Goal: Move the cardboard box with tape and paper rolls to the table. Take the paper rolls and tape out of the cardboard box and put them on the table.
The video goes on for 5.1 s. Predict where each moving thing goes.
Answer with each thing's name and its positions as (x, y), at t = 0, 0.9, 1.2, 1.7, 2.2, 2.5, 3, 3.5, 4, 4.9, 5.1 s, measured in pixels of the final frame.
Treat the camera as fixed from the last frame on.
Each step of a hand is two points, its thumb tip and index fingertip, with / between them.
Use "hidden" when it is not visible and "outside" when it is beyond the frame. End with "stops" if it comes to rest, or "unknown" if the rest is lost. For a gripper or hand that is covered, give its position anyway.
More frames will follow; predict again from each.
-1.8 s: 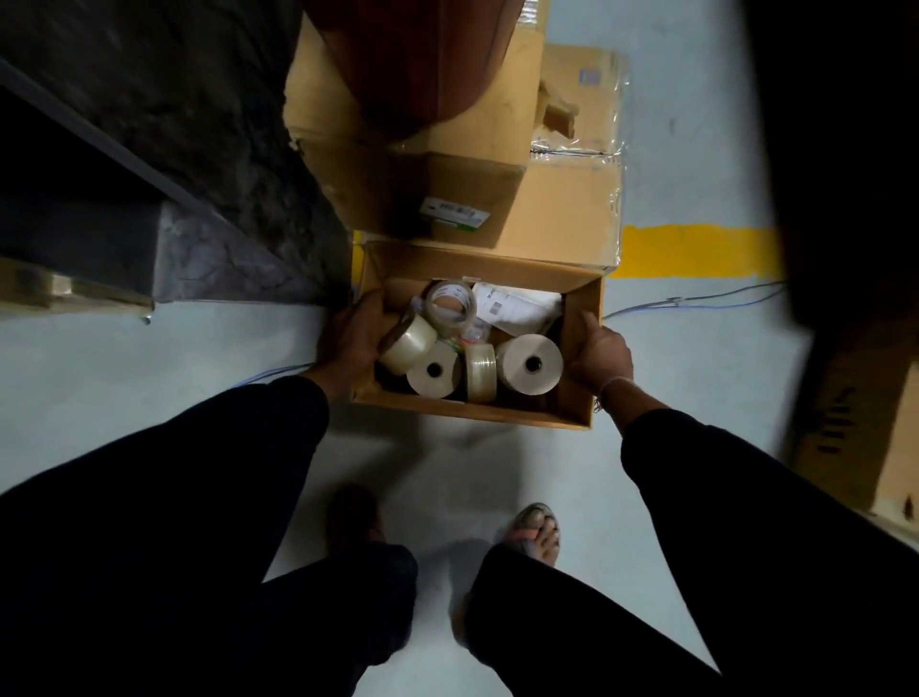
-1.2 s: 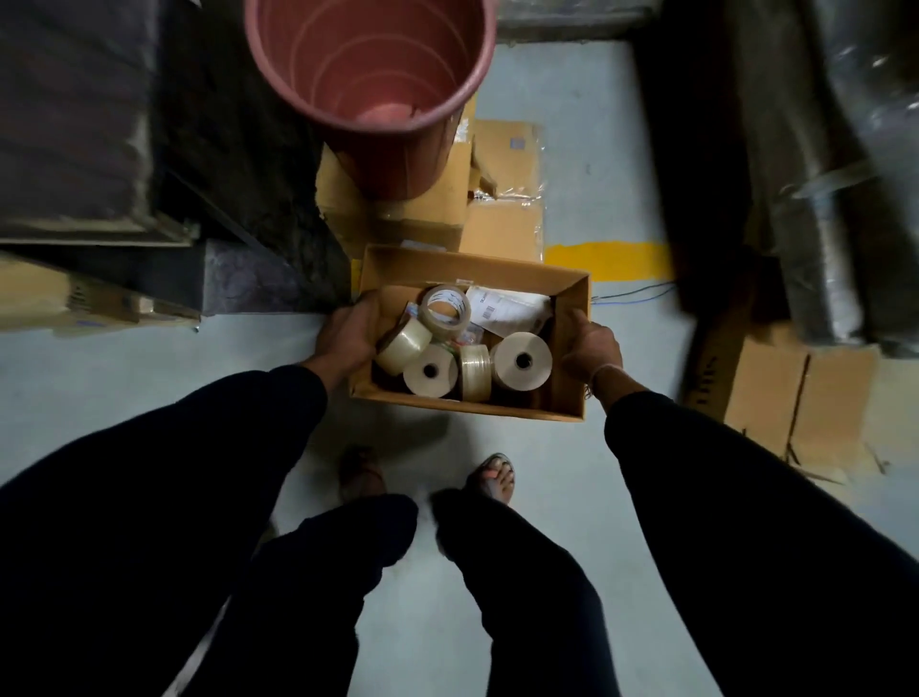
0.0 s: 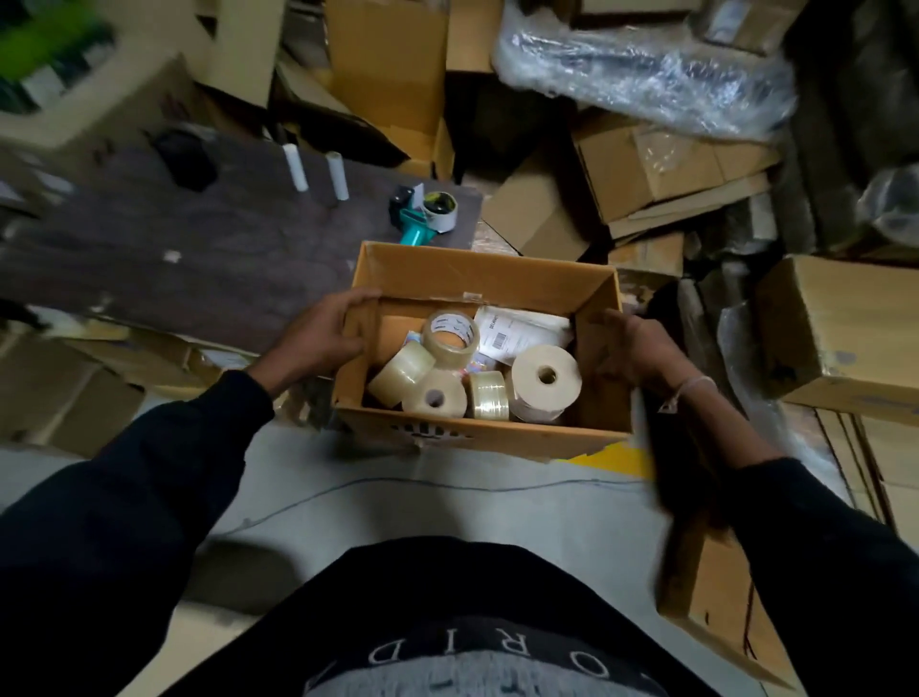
open cardboard box: (484, 349) (255, 281) (234, 251) (237, 244) stops
white paper roll: (544, 382) (300, 286) (268, 258) (256, 255) (250, 252) (253, 254) (251, 253) (219, 200) (157, 144) (125, 78) (128, 64)
yellowish paper roll: hidden hidden hidden hidden hidden hidden hidden (255, 264) (255, 264) (245, 241) (197, 156)
white paper roll: (434, 397) (218, 321) (197, 288) stops
clear tape roll: (402, 374) (187, 305) (172, 272) (172, 257) (172, 259) stops
clear tape roll with printed core: (449, 338) (247, 274) (234, 251) (240, 247) stops
clear tape roll: (488, 395) (265, 315) (243, 283) stops
left hand: (364, 347)/(379, 291) (123, 259)/(123, 222) (107, 220)/(113, 185) (112, 204)/(127, 170) (114, 199)/(125, 168) (133, 196)/(142, 159) (190, 208)/(205, 194) (181, 221)/(233, 191) (159, 168)/(175, 136) (117, 92)/(143, 85) (132, 88)/(139, 70)
right hand: (602, 345)/(602, 321) (342, 258)/(344, 248) (317, 235)/(321, 227) (308, 225)/(323, 224) (296, 215)/(311, 204) (244, 222)/(262, 195) (255, 290)/(260, 232) (223, 212)/(253, 179) (188, 135)/(223, 145) (239, 239)/(267, 217) (195, 169)/(214, 148)

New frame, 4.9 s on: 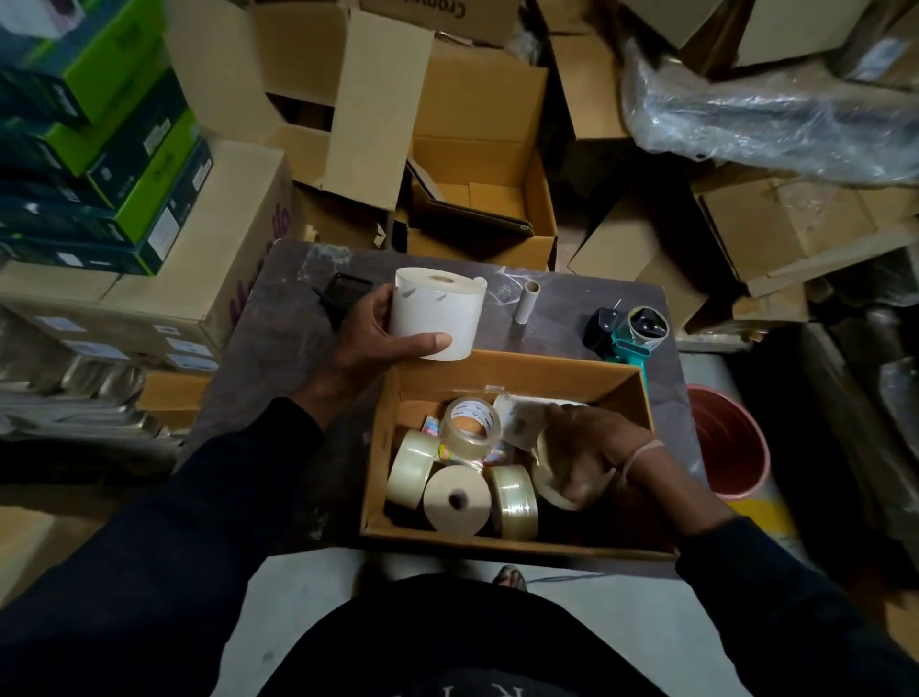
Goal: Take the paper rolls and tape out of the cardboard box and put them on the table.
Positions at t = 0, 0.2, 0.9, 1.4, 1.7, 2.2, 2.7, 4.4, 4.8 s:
white paper roll: (437, 312) (415, 281) (418, 312) (419, 344) (417, 336) (417, 325) stops
yellowish paper roll: (560, 471) (560, 413) (481, 319) (473, 336) (466, 331) stops
white paper roll: (458, 500) (458, 500) (458, 500) (458, 500) (458, 500) (458, 500) (458, 500) (492, 490) (535, 376)
left hand: (443, 341)/(418, 293) (426, 312)/(399, 268) (427, 341)/(398, 302) (391, 390)/(378, 366) (430, 353)/(402, 328) (420, 344)/(400, 304) (457, 341)/(455, 331) (402, 476)/(433, 438) (448, 392)/(459, 374)
right hand: (560, 475)/(552, 419) (570, 438)/(550, 383) (470, 337)/(490, 295) (465, 355)/(483, 314) (461, 351)/(488, 320) (459, 331)/(483, 325) (492, 360)/(496, 371) (466, 514)/(484, 488) (537, 377)/(542, 353)

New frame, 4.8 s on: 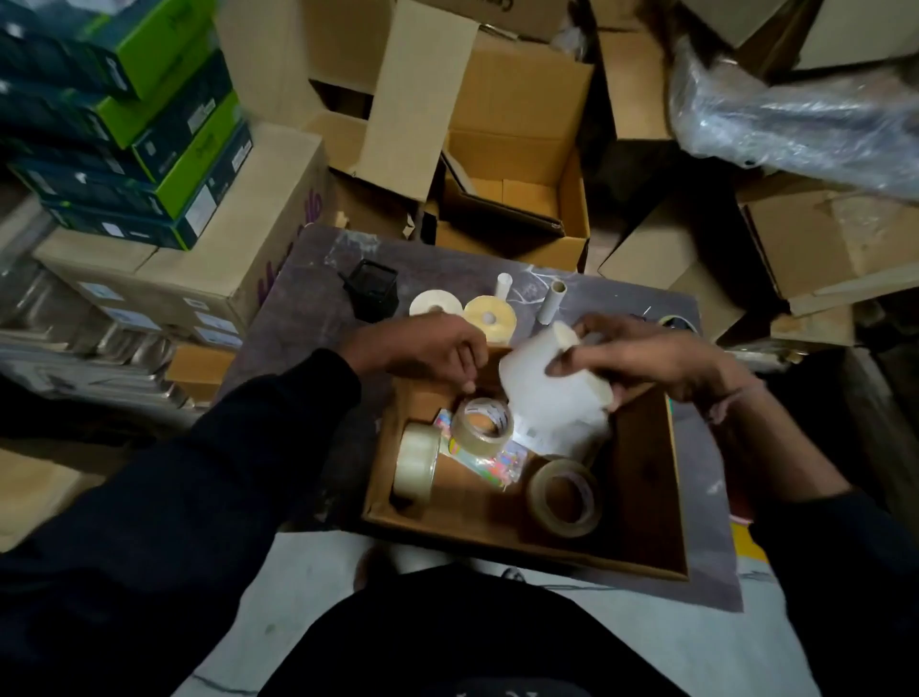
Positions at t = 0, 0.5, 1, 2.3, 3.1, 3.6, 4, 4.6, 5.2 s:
white paper roll: (553, 377) (552, 328) (542, 336) stops
clear tape roll: (418, 461) (418, 461) (418, 461) (418, 461) (415, 479) (479, 446) (396, 377) (254, 413) (252, 428)
clear tape roll with printed core: (482, 425) (482, 425) (482, 425) (480, 422) (520, 442) (566, 436) (511, 355) (311, 352) (289, 354)
left hand: (463, 386)/(475, 369) (459, 318)/(448, 337) (460, 316)/(450, 332) (464, 320)/(457, 317) (409, 503)/(440, 446) (471, 486)/(494, 406) (401, 436)/(389, 317) (294, 439)/(226, 382) (281, 458)/(226, 407)
right hand: (554, 377)/(562, 353) (525, 336)/(549, 324) (520, 354)/(543, 333) (478, 425)/(482, 419) (535, 437)/(532, 441) (567, 400)/(572, 408) (531, 332)/(527, 345) (326, 359)/(321, 364) (285, 386)/(292, 363)

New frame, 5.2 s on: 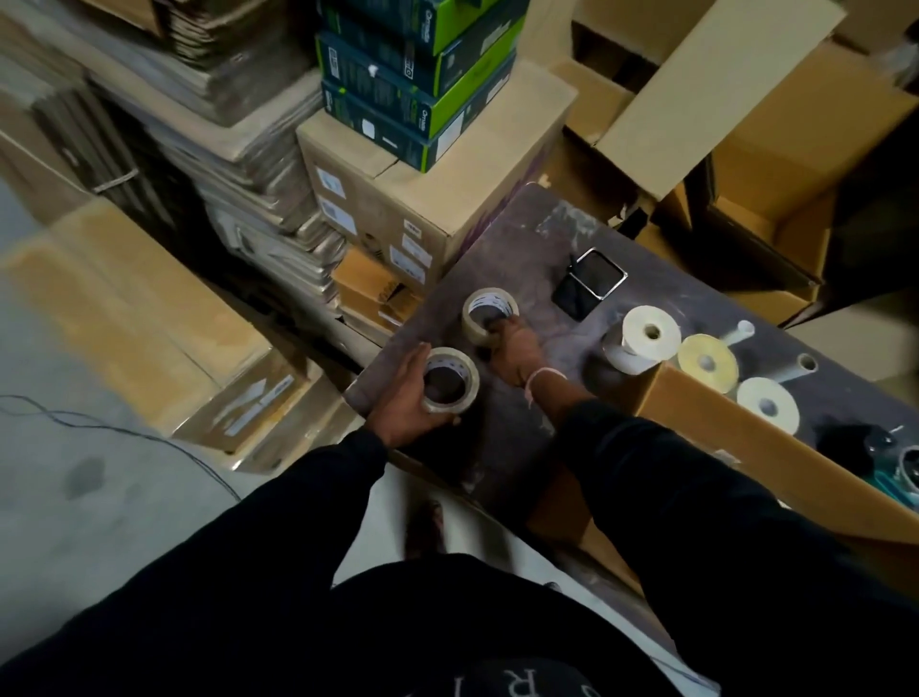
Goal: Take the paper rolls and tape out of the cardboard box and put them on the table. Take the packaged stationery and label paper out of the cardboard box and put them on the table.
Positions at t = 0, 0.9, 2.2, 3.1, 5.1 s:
clear tape roll: (729, 595) (729, 595) (687, 400) (469, 332) (477, 331)
left hand: (461, 420)/(420, 346) (648, 417)/(637, 370) (524, 373)/(529, 358) (422, 366)/(422, 357) (674, 407)/(685, 370)
right hand: (483, 350)/(492, 328) (717, 454)/(717, 487) (686, 429)/(712, 361) (462, 372)/(486, 294) (654, 536)/(651, 504)

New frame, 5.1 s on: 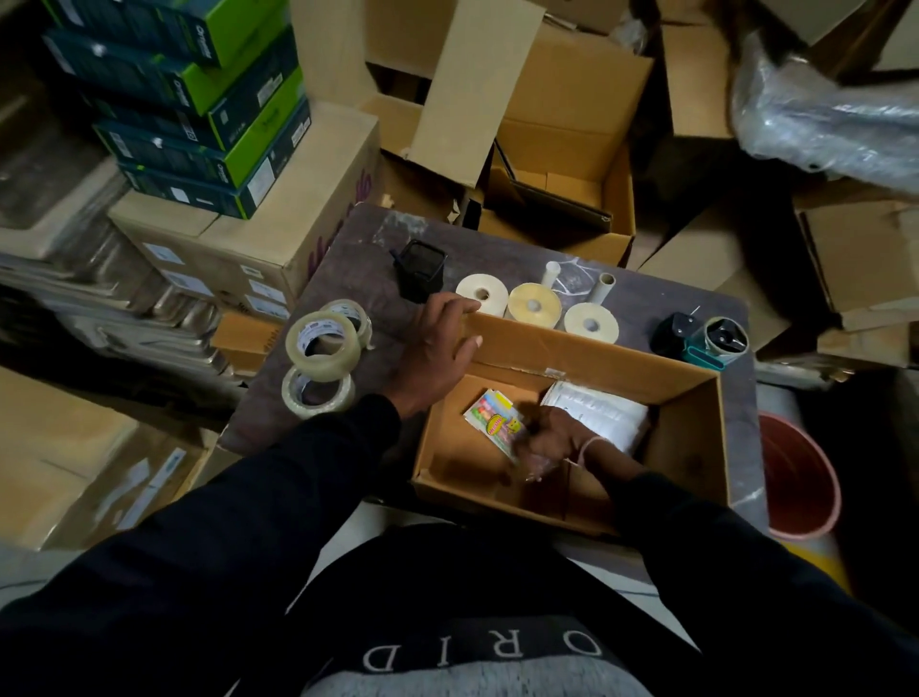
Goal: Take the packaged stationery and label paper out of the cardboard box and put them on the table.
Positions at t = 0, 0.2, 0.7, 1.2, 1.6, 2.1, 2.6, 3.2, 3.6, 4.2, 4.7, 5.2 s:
colorful plastic pen packet: (505, 427) (513, 428) (540, 396) (523, 357) (515, 351) (496, 336) (448, 320) (372, 315) (353, 333) (369, 314) (458, 285) (552, 440)
bunch of colored pens: hidden hidden hidden hidden hidden (514, 336) (492, 316) (457, 276) (426, 257) (428, 267) stops
left hand: (473, 342)/(474, 310) (491, 336)/(495, 302) (517, 417)/(527, 400) (496, 386)/(508, 371) (489, 374)/(501, 367) (475, 344)/(487, 335) (425, 332)/(430, 324) (366, 325)/(352, 329) (345, 348)/(344, 340) (361, 335)/(358, 328) (444, 310)/(441, 290) (514, 428)/(523, 409)
right hand: (515, 460)/(516, 437) (526, 449)/(528, 446) (571, 403)/(560, 389) (609, 316)/(601, 310) (579, 339)/(573, 302) (550, 346)/(547, 322) (521, 323)/(514, 307) (501, 259)/(505, 258) (446, 240)/(442, 241) (454, 229)/(448, 226) (508, 265)/(512, 265) (602, 433)/(594, 427)

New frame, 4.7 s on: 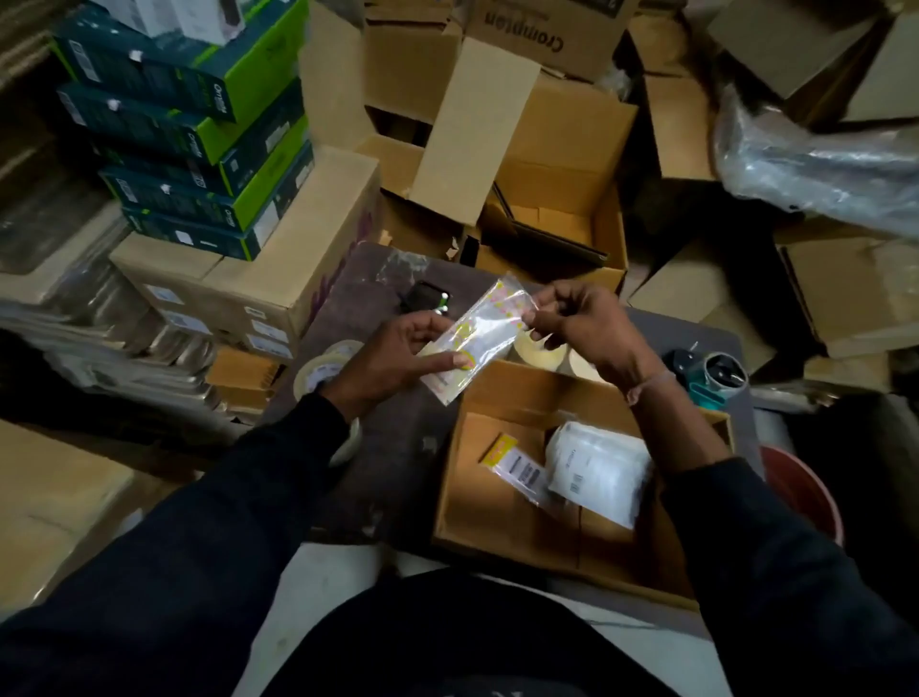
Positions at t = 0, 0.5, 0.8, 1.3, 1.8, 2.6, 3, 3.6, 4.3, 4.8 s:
colorful plastic pen packet: (477, 338) (569, 488) (540, 545) stops
white and yellow pen packet: (521, 471) (521, 471) (521, 471) (517, 470) (534, 473) (545, 402) (521, 381) (506, 382) (486, 388) (473, 382)
left hand: (465, 363)/(459, 341) (533, 477)/(540, 457) (509, 480)/(520, 463) (510, 444)/(521, 442) (515, 470)/(533, 430) (519, 434)/(530, 418) (499, 411)/(507, 396) (484, 395)/(485, 369) (486, 359)/(478, 352) (452, 361)/(449, 351)
right hand: (527, 319)/(531, 319) (620, 480)/(612, 474) (605, 531)/(592, 530) (528, 511)/(540, 462) (546, 506)/(544, 486) (627, 370)/(608, 369) (599, 353)/(587, 345) (566, 396)/(567, 374) (534, 416)/(519, 408) (551, 403)/(532, 391)

